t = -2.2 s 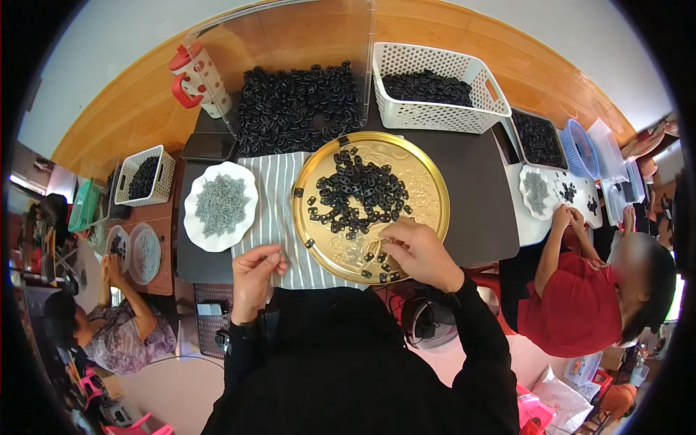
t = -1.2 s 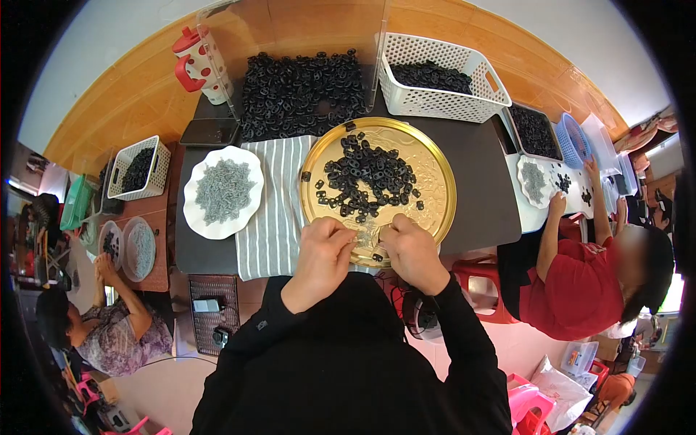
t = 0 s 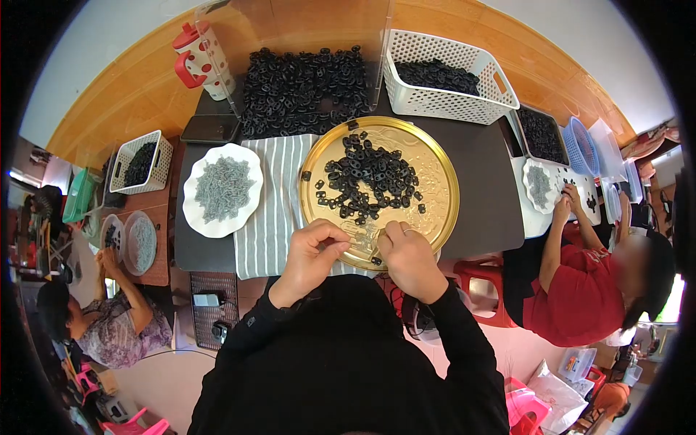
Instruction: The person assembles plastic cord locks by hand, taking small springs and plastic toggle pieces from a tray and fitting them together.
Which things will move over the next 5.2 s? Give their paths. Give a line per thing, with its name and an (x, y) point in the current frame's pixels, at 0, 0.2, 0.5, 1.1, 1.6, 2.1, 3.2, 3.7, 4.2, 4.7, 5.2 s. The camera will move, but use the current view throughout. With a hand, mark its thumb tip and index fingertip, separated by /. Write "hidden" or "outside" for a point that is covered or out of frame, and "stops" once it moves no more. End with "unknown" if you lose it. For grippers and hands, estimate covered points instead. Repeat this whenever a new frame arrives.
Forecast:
black plastic toggle plunger: hidden hidden (379, 237) (360, 249) (354, 255) (351, 259) (343, 242) (335, 247) (334, 254) (337, 256) (348, 258)
left hand: (345, 245)/(345, 243) (341, 244)/(343, 242) (340, 252)/(342, 248) (345, 258)/(349, 248) (349, 260)/(351, 243) (348, 263)/(357, 248) (336, 248)/(340, 241) (331, 251)/(334, 231) (330, 260)/(333, 241) (332, 262)/(337, 244) (341, 261)/(346, 242)
right hand: (389, 253)/(387, 244) (386, 252)/(388, 244) (386, 238)/(382, 233) (365, 251)/(359, 246) (363, 255)/(358, 248) (362, 263)/(354, 259) (378, 233)/(375, 228) (381, 217)/(380, 205) (385, 222)/(381, 214) (409, 243)/(408, 239) (414, 244)/(413, 235)

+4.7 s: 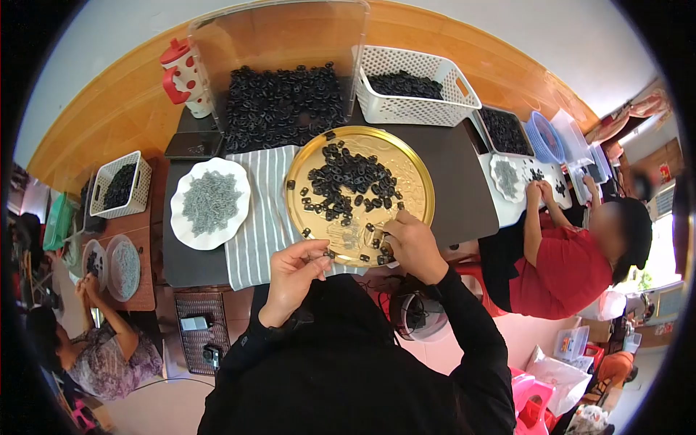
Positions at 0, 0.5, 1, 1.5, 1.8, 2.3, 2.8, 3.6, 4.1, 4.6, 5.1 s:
black plastic cord lock housing: hidden hidden hidden (373, 243) (376, 238) (346, 247) (341, 250) (341, 253) (342, 254) (343, 257) (350, 256)
left hand: (325, 259)/(328, 242) (334, 258)/(337, 240) (335, 256)/(338, 239) (335, 254)/(339, 238) (333, 255)/(338, 239) (340, 264)/(344, 239) (340, 265)/(344, 241) (337, 262)/(342, 245) (336, 262)/(339, 243) (338, 264)/(341, 248) (340, 266)/(344, 249)
right hand: (394, 237)/(392, 233) (399, 236)/(396, 228) (397, 232)/(400, 229) (384, 242)/(394, 242) (381, 240)/(385, 238) (351, 245)/(350, 244) (348, 245)/(348, 246) (351, 256)/(347, 248) (345, 264)/(345, 248) (346, 264)/(346, 250) (358, 259)/(356, 247)

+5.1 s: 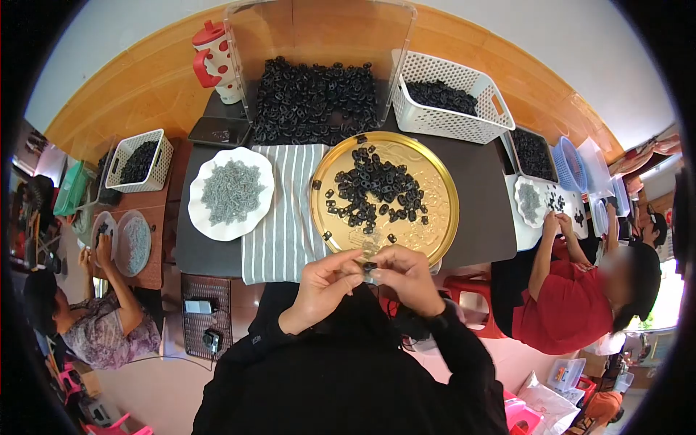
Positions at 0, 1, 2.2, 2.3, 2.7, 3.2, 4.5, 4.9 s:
black plastic cord lock housing: (370, 266) (371, 212) hidden hidden hidden hidden hidden hidden
black plastic toggle plunger: (327, 235) (327, 235) (327, 235) (327, 235) hidden hidden (359, 246) (360, 252)
left hand: (359, 276)/(365, 259) (177, 418)/(200, 421) (314, 262)/(315, 259) (324, 250)/(322, 243) (330, 240)/(329, 236) (337, 238)/(334, 237) (350, 247)/(359, 242) (352, 256)/(361, 242)
right hand: (377, 271)/(377, 259) (381, 215)/(378, 208) (384, 244)/(382, 241) (386, 244)/(384, 241) (384, 249)/(383, 243) (409, 243)/(405, 237) (374, 250)/(375, 246) (366, 253)/(365, 249)

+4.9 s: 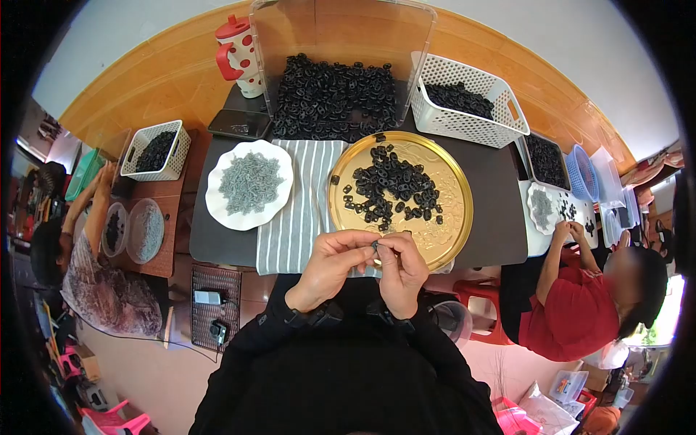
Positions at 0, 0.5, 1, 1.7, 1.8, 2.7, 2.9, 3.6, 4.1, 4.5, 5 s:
black plastic toggle plunger: (375, 246) (373, 250) (373, 252) (372, 257) (374, 258) (374, 257) (372, 255) (373, 256) (384, 260) stops
black plastic cord lock housing: hidden hidden hidden hidden hidden hidden hidden (425, 228) (390, 247) (383, 249) (382, 251)
right hand: (382, 246)/(381, 242) (382, 251)/(383, 246) (382, 252)/(382, 252) (379, 255)/(379, 254) (391, 251)/(388, 243) (413, 243)/(413, 242) (431, 215)/(430, 211) (430, 230)/(430, 225) (399, 248)/(393, 242) (392, 249)/(387, 243) (391, 251)/(387, 248)

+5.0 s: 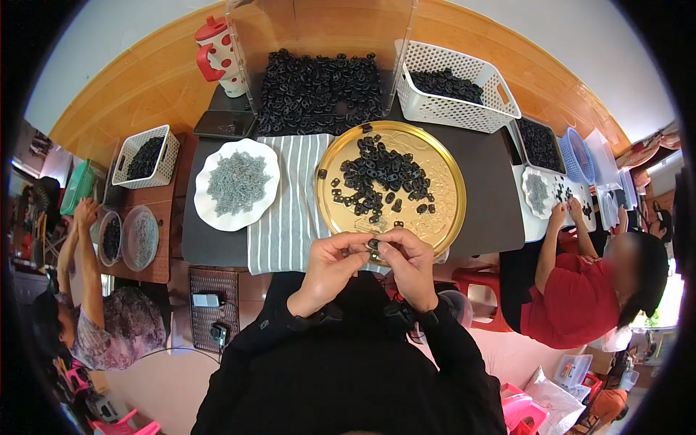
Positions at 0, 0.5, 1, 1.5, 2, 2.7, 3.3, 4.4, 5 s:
left hand: (366, 255)/(374, 237) (368, 255)/(374, 238) (367, 253)/(372, 236) (367, 257)/(374, 239) (366, 260)/(373, 245) (350, 252)/(354, 230) (206, 320)/(249, 324) (139, 389)/(171, 390) (227, 261)/(263, 254)
right hand: (381, 245)/(378, 242) (381, 248)/(378, 243) (380, 250)/(378, 242) (374, 258)/(376, 239) (373, 264)/(378, 245) (454, 139)/(452, 129) (398, 198)/(395, 193) (390, 223)/(383, 218) (405, 226)/(397, 217)

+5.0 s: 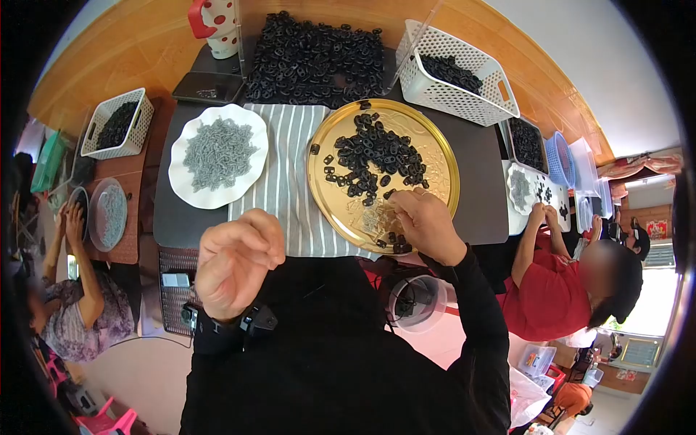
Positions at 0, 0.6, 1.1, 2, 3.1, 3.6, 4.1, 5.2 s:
left hand: (221, 256)/(265, 246) (291, 248)/(314, 248) (323, 249)/(337, 251) (378, 237)/(388, 235) (349, 243)/(354, 227) (350, 244)/(354, 229) (350, 244)/(356, 229) (339, 245)/(347, 229)
right hand: (404, 213)/(397, 203) (397, 228)/(396, 221) (388, 244)/(386, 229) (414, 234)/(415, 227) (367, 238)/(365, 236) (366, 238)/(366, 237) (366, 239)/(363, 238) (409, 214)/(409, 210)

